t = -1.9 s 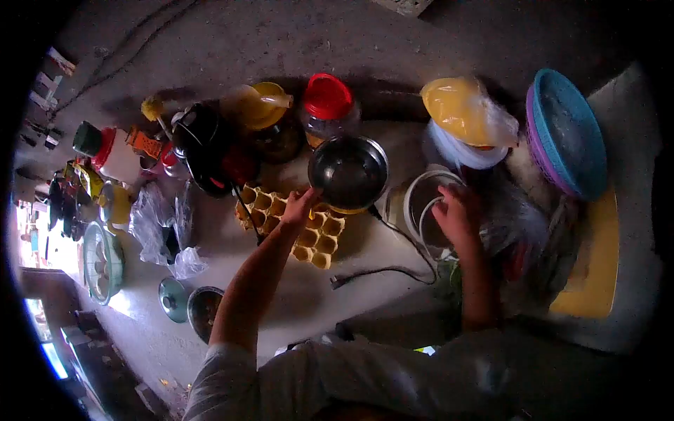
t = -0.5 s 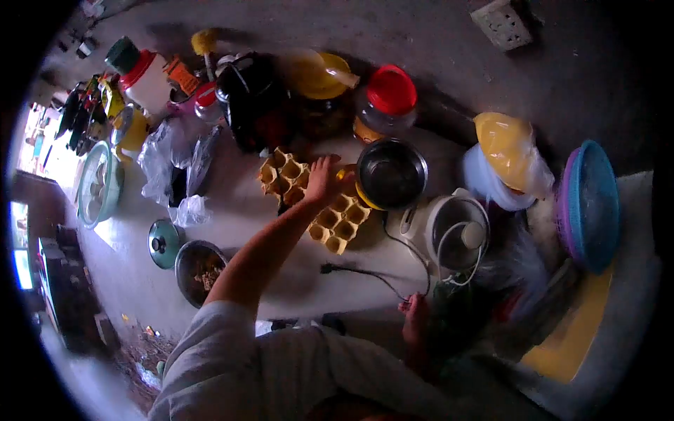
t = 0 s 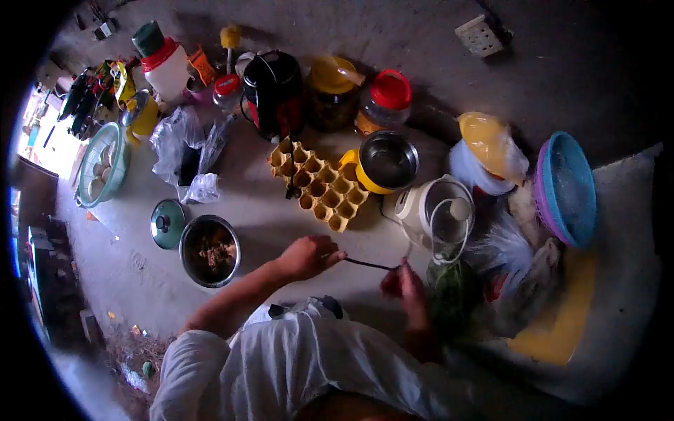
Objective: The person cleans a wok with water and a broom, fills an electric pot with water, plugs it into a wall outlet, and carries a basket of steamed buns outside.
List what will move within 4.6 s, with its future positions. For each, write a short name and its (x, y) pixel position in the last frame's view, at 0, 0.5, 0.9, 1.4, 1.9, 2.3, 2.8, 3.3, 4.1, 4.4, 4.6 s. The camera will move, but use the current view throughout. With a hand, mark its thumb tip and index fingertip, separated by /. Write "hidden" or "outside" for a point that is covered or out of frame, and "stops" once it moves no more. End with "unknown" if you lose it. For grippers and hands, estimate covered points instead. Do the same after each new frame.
yellow electric pot: (385, 163) (385, 163) (385, 163) (385, 163) (385, 163) (385, 163) (385, 163) (385, 163) (384, 159) (358, 159) (333, 161)
black power cord of the yellow pot: (403, 263) (347, 265) (384, 234) (439, 145) (436, 124) (420, 127) (413, 102) (416, 107) (405, 106) (407, 122) (382, 120)
yellow egg tray: (318, 184) (318, 184) (317, 182) (317, 252) (316, 257) stops
black power cord of the red kettle: (291, 166) (291, 166) (291, 166) (291, 166) (291, 166) (291, 166) (301, 150) (282, 144) (301, 161) stops
left hand: (341, 263)/(333, 260) (333, 291)/(337, 287) (317, 215)/(326, 199) (331, 274)/(336, 258) (321, 278)/(326, 264) (308, 230)/(305, 214) (310, 153)/(313, 158) (291, 146)/(283, 136) (350, 169)/(351, 153) (333, 184)/(325, 177) (319, 197)/(309, 192)
right hand: (408, 261)/(397, 272) (353, 242)/(342, 236) (441, 176)/(423, 167) (482, 82)/(478, 80) (478, 48)/(489, 51) (472, 46)/(489, 49) (466, 39)/(480, 43) (468, 35)/(483, 44) (467, 46)/(473, 49) (469, 45)/(473, 51) (439, 69)/(447, 72)

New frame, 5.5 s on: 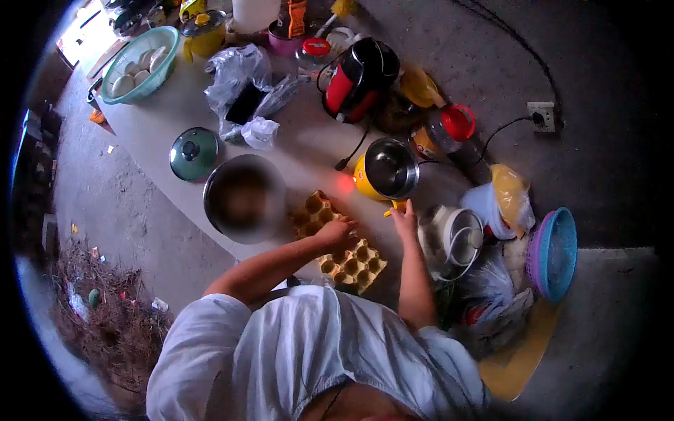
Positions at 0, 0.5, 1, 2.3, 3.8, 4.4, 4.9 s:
teal basket of steamed buns: (140, 65) (140, 65) (140, 65) (140, 65) (136, 67) (79, 74) (52, 81)
left hand: (356, 243)/(359, 227) (260, 270)/(262, 267) (175, 253)/(181, 249) (48, 207)/(48, 213) (58, 107)/(60, 106) (43, 130)/(45, 131) unknown
right hand: (392, 209)/(408, 198) (384, 214)/(391, 212) (185, 232)/(185, 230) (45, 117)/(47, 117) (114, 84)/(120, 87) (56, 95)/(62, 93) unknown

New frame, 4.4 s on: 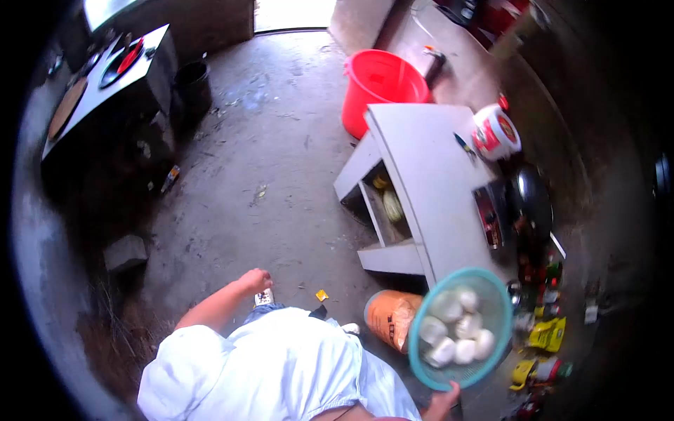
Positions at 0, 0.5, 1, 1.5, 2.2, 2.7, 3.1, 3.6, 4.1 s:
teal basket of steamed buns: (460, 329) (297, 119) (275, 17) outside outside outside outside outside outside
left hand: (272, 284)/(270, 279) (239, 131)/(238, 132) (185, 116)/(180, 121) outside outside outside outside outside outside
right hand: (451, 381)/(450, 372) (328, 137)/(327, 139) (298, 18)/(297, 21) outside outside outside outside outside outside

